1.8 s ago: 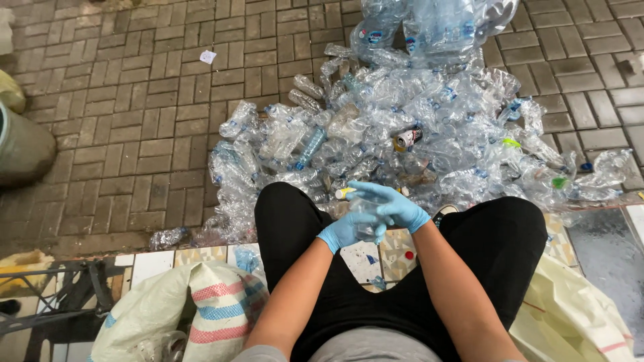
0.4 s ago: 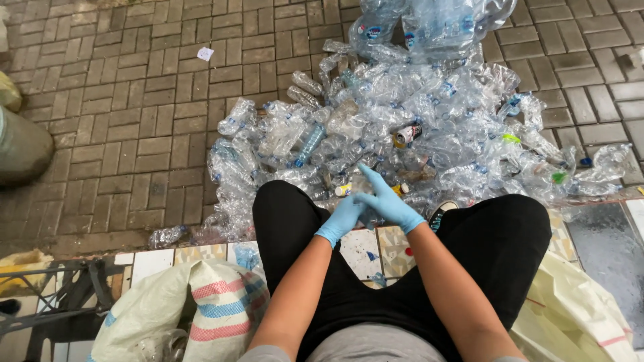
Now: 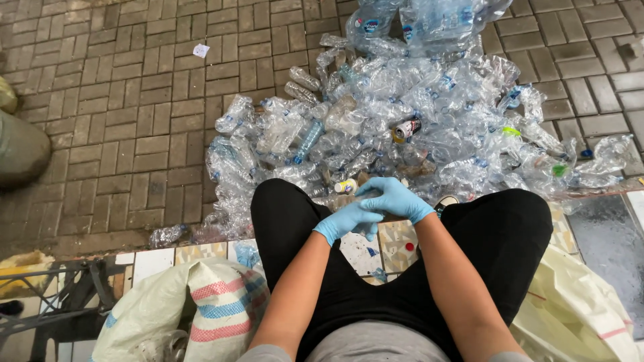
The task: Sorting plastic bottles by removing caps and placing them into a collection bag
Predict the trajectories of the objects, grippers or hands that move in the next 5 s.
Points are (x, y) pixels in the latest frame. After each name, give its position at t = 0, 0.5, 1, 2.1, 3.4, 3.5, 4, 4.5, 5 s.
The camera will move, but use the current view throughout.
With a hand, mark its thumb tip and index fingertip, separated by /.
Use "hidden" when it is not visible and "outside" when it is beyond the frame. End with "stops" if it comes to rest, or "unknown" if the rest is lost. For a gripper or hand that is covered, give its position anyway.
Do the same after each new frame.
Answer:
crumpled clear plastic bottle: (370, 205) (365, 200) (363, 195) (358, 194) (270, 227) (249, 266) outside hidden hidden
left hand: (376, 219)/(382, 207) (366, 207)/(360, 201) (365, 205)/(362, 194) (349, 198)/(350, 185) (285, 240)/(258, 210) (264, 267)/(231, 239) outside outside (326, 276)/(261, 218)
right hand: (361, 208)/(359, 193) (357, 197)/(360, 193) (359, 193)/(359, 177) (351, 187)/(361, 189) (280, 229)/(264, 212) (259, 257)/(239, 243) (221, 352)/(183, 346) (218, 361)/(185, 359) (306, 210)/(289, 179)

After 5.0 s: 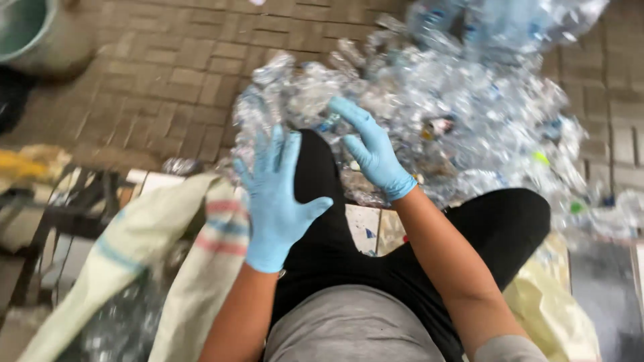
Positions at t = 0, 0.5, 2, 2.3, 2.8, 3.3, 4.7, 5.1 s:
clear plastic bottle with blue neck ring: hidden hidden (406, 126) (416, 112) (436, 88) (419, 127) (413, 159) (415, 163)
left hand: (340, 204)/(295, 134) (434, 92)/(418, 69) (401, 73)/(393, 63) (411, 90)/(401, 83) (440, 111)/(425, 110) (415, 140)/(416, 146) (422, 145)/(412, 147) (427, 144)/(417, 143)
right hand: (339, 142)/(331, 108) (383, 183)/(385, 174) (402, 139)/(399, 138) (409, 136)/(411, 131) (439, 115)/(448, 112) (420, 150)/(418, 152) (419, 146)/(421, 143) (424, 147)/(423, 146)

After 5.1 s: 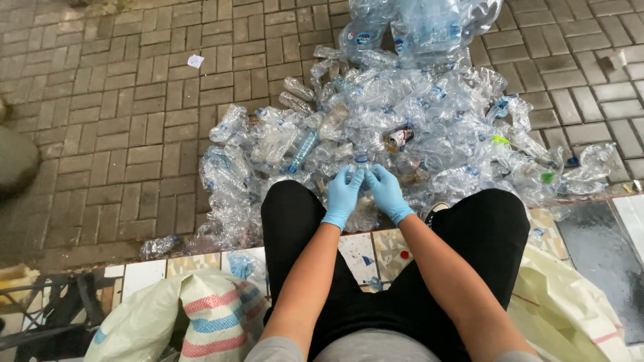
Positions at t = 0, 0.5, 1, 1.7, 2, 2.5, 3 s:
clear plastic bottle with blue neck ring: (362, 193) (362, 203) (365, 199) (378, 183) (380, 196) (382, 189) (375, 190)
left hand: (365, 172)/(357, 173) (359, 171)/(351, 178) (365, 173)/(355, 171) (374, 208)/(384, 177) (360, 200)/(410, 206) (389, 212)/(385, 188) (384, 204)/(375, 205)
right hand: (365, 175)/(364, 174) (359, 175)/(359, 173) (367, 171)/(367, 174) (400, 149)/(390, 141) (397, 162)/(371, 151) (377, 165)/(376, 167) (363, 172)/(372, 167)

